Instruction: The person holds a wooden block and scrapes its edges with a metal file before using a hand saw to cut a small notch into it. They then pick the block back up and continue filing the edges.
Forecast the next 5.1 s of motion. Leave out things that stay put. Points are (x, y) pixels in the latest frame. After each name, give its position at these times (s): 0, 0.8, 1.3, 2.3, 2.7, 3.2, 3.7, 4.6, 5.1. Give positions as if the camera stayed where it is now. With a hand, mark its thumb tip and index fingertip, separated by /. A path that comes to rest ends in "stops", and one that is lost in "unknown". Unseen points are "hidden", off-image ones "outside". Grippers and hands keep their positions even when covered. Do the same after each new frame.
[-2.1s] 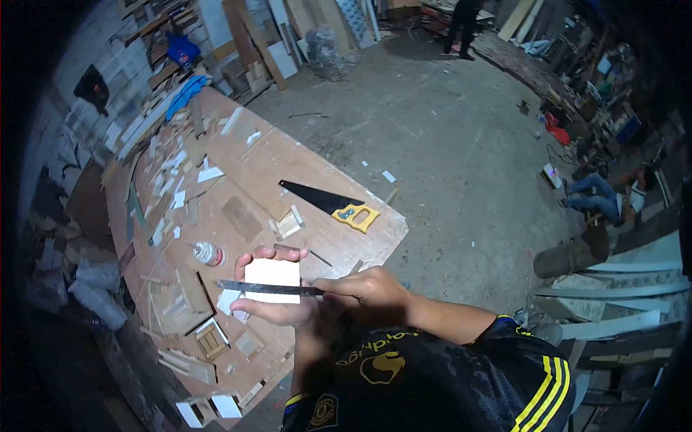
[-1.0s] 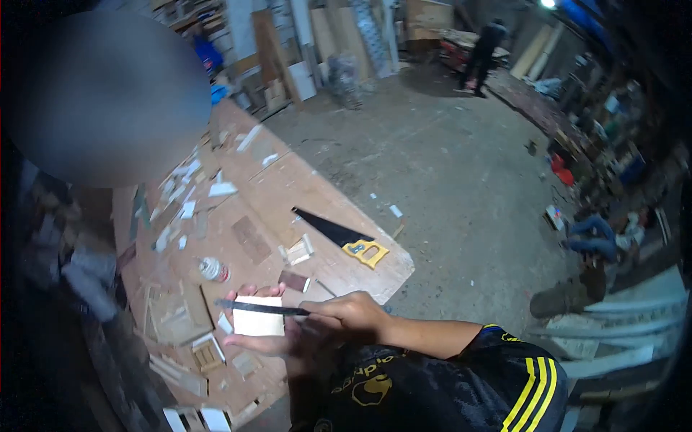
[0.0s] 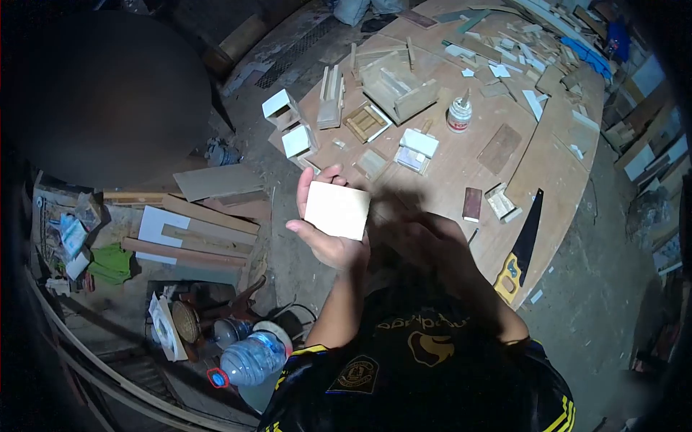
small pale wooden block: (336, 211) (409, 232) (423, 259) (391, 274) (398, 276) (401, 266) (402, 266) (395, 257) (383, 259)
long metal file: (468, 191) (418, 175) (414, 200) (379, 249) (385, 252) (433, 212) (372, 240) (373, 246) (496, 173)
left hand: (283, 228)/(305, 169) (399, 236)/(390, 211) (423, 256)/(428, 248) (388, 254)/(393, 253) (402, 260)/(401, 259) (407, 261)/(404, 259) (411, 259)/(410, 250) (395, 257)/(399, 252) (362, 252)/(392, 247)
right hand: (412, 223)/(401, 218) (440, 210)/(435, 215) (443, 244)/(440, 235) (444, 253)/(428, 238) (447, 260)/(435, 242) (452, 246)/(454, 216) (419, 260)/(422, 241) (410, 257)/(415, 249) (482, 205)/(493, 185)

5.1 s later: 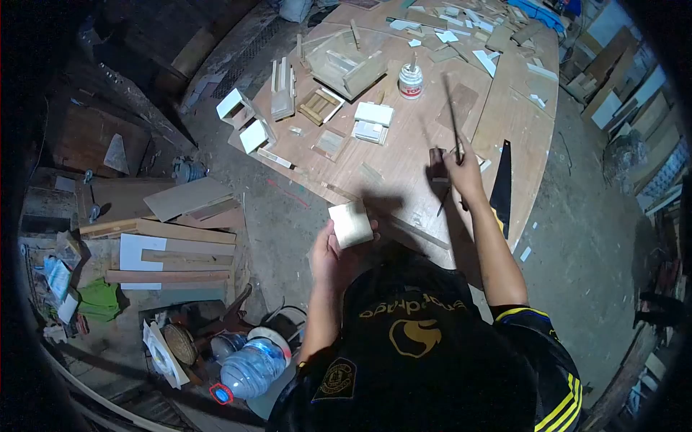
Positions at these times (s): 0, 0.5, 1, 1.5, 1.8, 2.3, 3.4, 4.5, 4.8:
small pale wooden block: (350, 224) (335, 226) (357, 209) (386, 216) (380, 212) (373, 208) (399, 236) (390, 234) (391, 237)
long metal file: (453, 121) (401, 163) (381, 166) (397, 165) (394, 161) (395, 174) (425, 189) (472, 215) (474, 200)
left hand: (327, 219)/(357, 209) (325, 222)/(334, 210) (349, 212)/(343, 196) (363, 228)/(368, 228) (353, 223)/(357, 221) (356, 216)/(362, 210) (402, 248)/(395, 219) (392, 251)/(381, 217) (393, 255)/(381, 223)
right hand: (445, 154)/(452, 134) (418, 189)/(413, 182) (385, 221)/(384, 217) (410, 208)/(410, 204) (406, 208)/(405, 205) (395, 226)/(389, 220) (416, 236)/(415, 233) (490, 239)/(492, 236) (493, 222)/(495, 221)

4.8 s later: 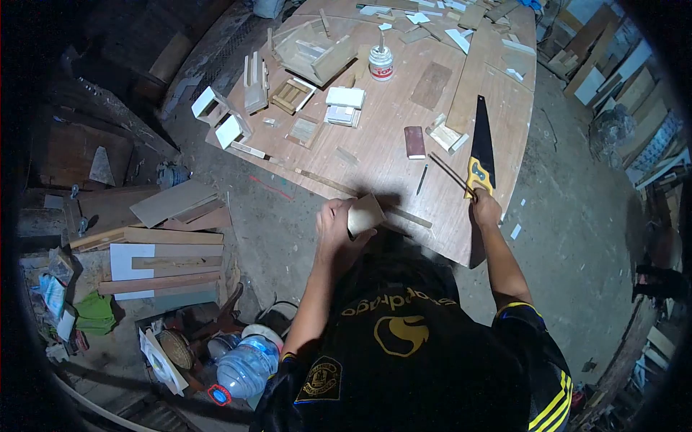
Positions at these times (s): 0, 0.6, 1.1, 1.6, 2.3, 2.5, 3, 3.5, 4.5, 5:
small pale wooden block: (364, 215) (354, 216) (348, 199) (361, 205) stops
long metal file: (454, 176) (411, 181) (446, 196) (463, 229) (457, 232) (459, 231) (460, 232) stops
left hand: (369, 234)/(353, 201) (362, 224)/(347, 210) (353, 202)/(353, 209) (358, 214)/(359, 211) (355, 199)/(355, 206) stops
right hand: (476, 197)/(477, 196) (403, 219)/(409, 224) (429, 231)/(440, 243) (438, 257)/(446, 271) (431, 259)/(437, 273) (433, 258)/(438, 272) (435, 258)/(440, 272) (438, 259)/(444, 272) stops

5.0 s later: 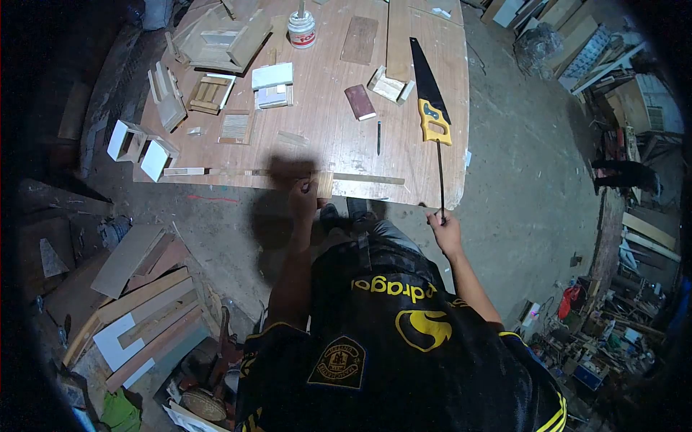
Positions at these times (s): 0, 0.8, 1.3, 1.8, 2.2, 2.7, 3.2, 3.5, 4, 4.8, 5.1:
small pale wooden block: (323, 185) (323, 184) (323, 183) (323, 182) (366, 203) (427, 230) (484, 213) (487, 207) (470, 188) stops
long metal file: (441, 180) (438, 183) (436, 183) (435, 183) (432, 164) (434, 178) (501, 174) (494, 166) (473, 156) (461, 155) (472, 163)
left hand: (315, 179)/(314, 182) (316, 180)/(313, 182) (317, 180)/(311, 180) (316, 181)/(311, 181) (358, 200)/(355, 195) (426, 222)/(426, 212) (493, 215)/(493, 209) (493, 201)/(490, 196) (472, 188)/(472, 177) (467, 197)/(468, 176) (467, 197)/(469, 177)
right hand: (428, 214)/(438, 224) (426, 216)/(437, 226) (423, 217)/(433, 227) (422, 217)/(432, 228) (413, 209)/(420, 211) (438, 222)/(438, 213) (490, 217)/(490, 212) (490, 202)/(489, 200) (470, 184)/(468, 183) (459, 183)/(457, 182) (467, 182)/(464, 179)

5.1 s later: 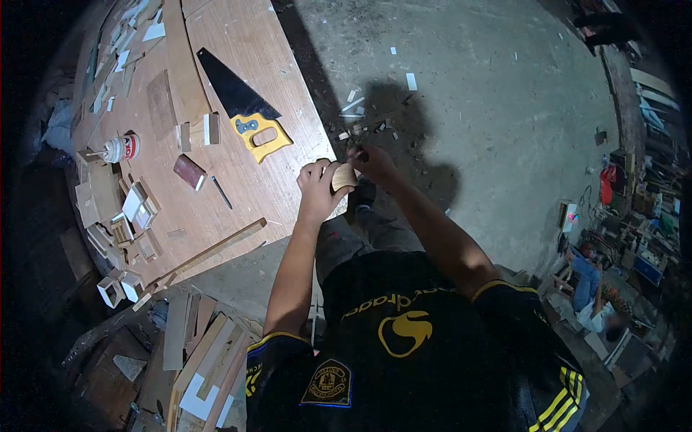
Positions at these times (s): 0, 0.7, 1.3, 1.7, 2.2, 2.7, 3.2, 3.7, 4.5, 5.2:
small pale wooden block: (344, 178) (339, 193) (341, 183) (341, 182) (344, 179) (349, 178) (347, 176) stops
long metal file: (348, 132) (347, 171) (343, 167) (337, 159) (337, 160) (340, 159) (338, 162) (339, 169) (347, 163) (343, 161)
left hand: (351, 190)/(339, 165) (344, 190)/(338, 166) (344, 188)/(337, 166) (343, 189)/(337, 167) (340, 189)/(335, 167) (337, 192)/(336, 168) (338, 190)/(337, 166) (342, 191)/(335, 166) (343, 183)/(337, 162) (334, 180)/(334, 164)
right hand: (350, 165)/(352, 157) (361, 201)/(357, 179) (361, 206)/(357, 183) (353, 213)/(354, 187) (348, 208)/(350, 180) (346, 208)/(348, 179) (347, 204)/(352, 177) (351, 216)/(352, 186) (356, 210)/(355, 180) (350, 199)/(353, 177)

